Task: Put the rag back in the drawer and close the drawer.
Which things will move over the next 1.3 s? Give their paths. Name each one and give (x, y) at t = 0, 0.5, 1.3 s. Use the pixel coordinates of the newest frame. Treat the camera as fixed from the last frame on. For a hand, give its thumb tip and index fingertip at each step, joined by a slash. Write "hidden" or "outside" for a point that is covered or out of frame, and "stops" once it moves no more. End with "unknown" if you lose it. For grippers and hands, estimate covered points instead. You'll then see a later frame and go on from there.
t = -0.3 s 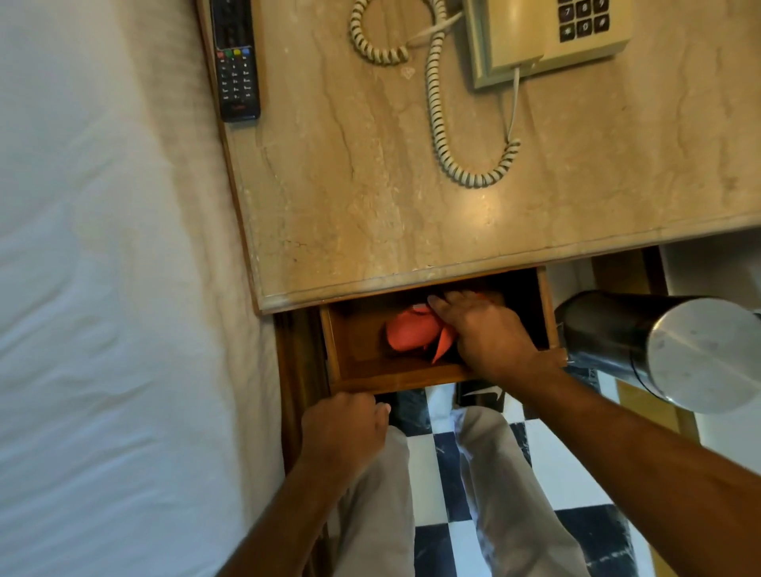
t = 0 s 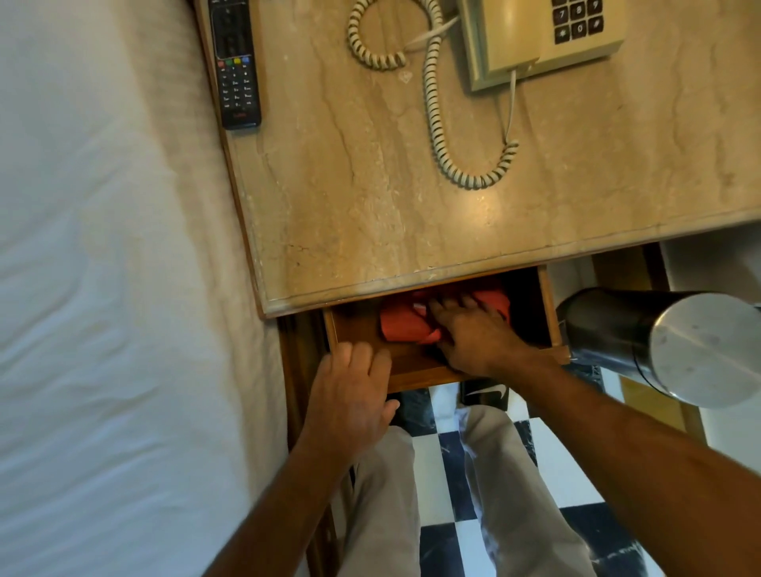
wooden drawer: (440, 338) (440, 340) (426, 288)
left hand: (406, 404)/(384, 354) (399, 384)/(351, 273) (363, 308)/(352, 271)
right hand: (446, 339)/(428, 299) (499, 379)/(495, 241) (491, 280)/(494, 233)

